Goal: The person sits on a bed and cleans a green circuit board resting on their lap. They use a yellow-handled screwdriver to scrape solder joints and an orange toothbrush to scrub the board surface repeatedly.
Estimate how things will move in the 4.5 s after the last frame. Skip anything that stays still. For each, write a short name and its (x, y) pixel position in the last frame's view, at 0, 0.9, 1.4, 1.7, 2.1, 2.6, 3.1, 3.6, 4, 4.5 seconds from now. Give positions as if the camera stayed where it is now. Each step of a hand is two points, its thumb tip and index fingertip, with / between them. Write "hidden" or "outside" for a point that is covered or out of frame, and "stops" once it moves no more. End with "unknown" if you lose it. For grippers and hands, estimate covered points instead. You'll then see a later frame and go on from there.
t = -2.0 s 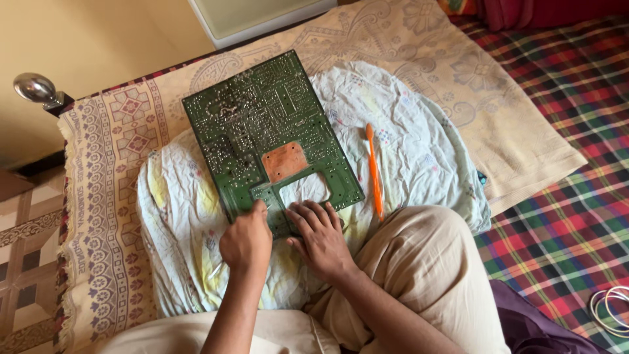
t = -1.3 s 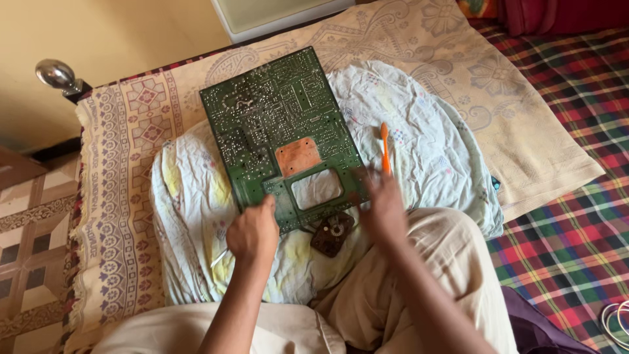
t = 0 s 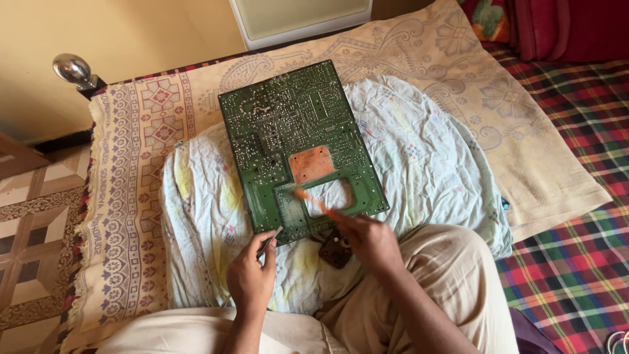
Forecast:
orange toothbrush: (330, 212) (323, 207) (327, 216) (333, 212) (340, 219) (333, 205) (341, 199) (326, 219) (341, 229) (342, 228)
right hand: (340, 230)/(329, 213) (333, 226)/(317, 204) (343, 229)/(329, 215) (348, 226)/(336, 214) (355, 235)/(347, 218) (341, 221)/(333, 200) (349, 217)/(338, 197) (338, 232)/(329, 226) (353, 242)/(343, 224) (355, 247)/(343, 230)

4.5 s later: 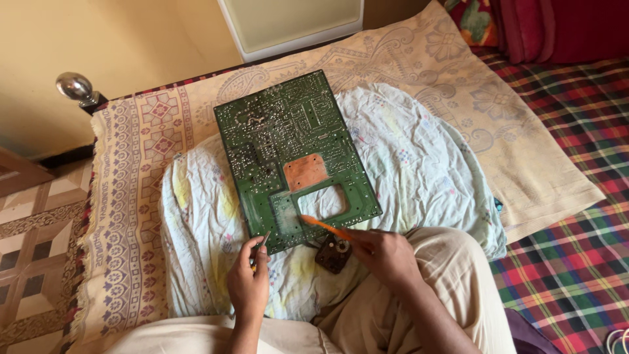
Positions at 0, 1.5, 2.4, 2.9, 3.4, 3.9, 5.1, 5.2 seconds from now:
orange toothbrush: (339, 233) (394, 187) stops
left hand: (263, 248)/(261, 240) (283, 242)/(286, 235) (290, 245)/(291, 243) (293, 239)/(291, 235) (289, 239)/(291, 232) (291, 236)/(293, 230) (284, 238)/(283, 234) (283, 236)/(283, 232)
right hand: (354, 252)/(341, 235) (341, 238)/(341, 211) stops

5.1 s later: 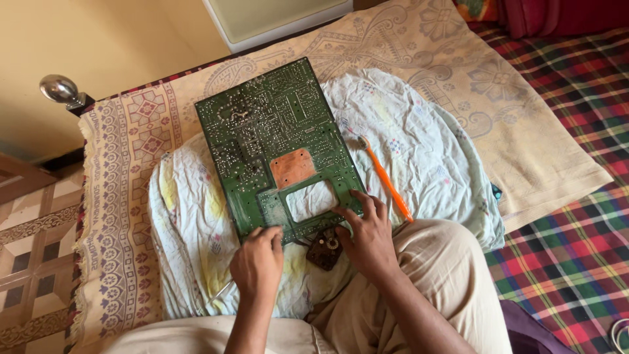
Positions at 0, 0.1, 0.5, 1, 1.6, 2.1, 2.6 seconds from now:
yellow-handled screwdriver: (248, 265) (248, 262) (243, 271) (258, 253) (249, 266) stops

